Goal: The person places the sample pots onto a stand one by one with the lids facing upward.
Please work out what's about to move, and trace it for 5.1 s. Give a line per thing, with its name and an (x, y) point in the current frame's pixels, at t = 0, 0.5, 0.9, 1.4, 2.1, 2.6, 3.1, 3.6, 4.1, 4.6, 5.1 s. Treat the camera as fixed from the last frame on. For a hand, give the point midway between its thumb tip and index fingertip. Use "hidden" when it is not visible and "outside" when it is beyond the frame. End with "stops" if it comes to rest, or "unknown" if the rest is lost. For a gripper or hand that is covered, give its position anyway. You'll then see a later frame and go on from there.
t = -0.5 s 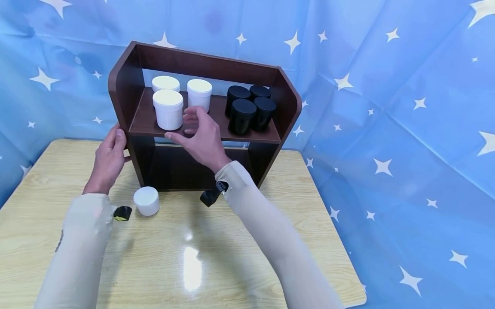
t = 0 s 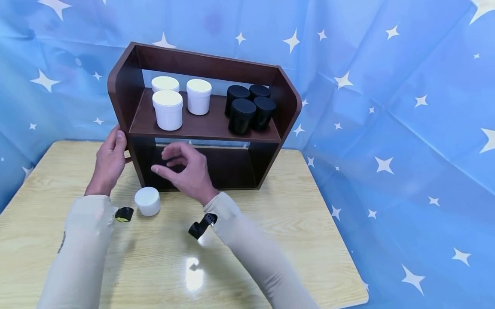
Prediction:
white sample pot: (148, 202) (148, 202) (148, 202) (148, 202) (147, 200) (148, 199) (148, 201) (150, 201) (157, 198) (169, 194) (176, 191)
right hand: (164, 159) (160, 186) (158, 202) (160, 203) (156, 202) (155, 200) (156, 202) (159, 203) (165, 200) (177, 196) (184, 194)

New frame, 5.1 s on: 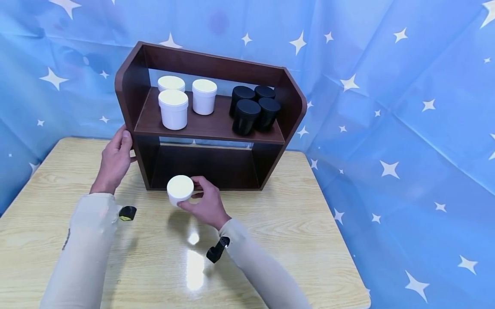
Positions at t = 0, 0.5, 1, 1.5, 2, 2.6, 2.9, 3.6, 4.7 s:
white sample pot: (180, 191) (186, 186) (192, 167) (204, 141) (208, 128) (209, 119) (208, 116) (205, 115) (205, 111)
right hand: (188, 193) (193, 189) (200, 169) (212, 143) (216, 128) (218, 119) (217, 115) (214, 114) (213, 111)

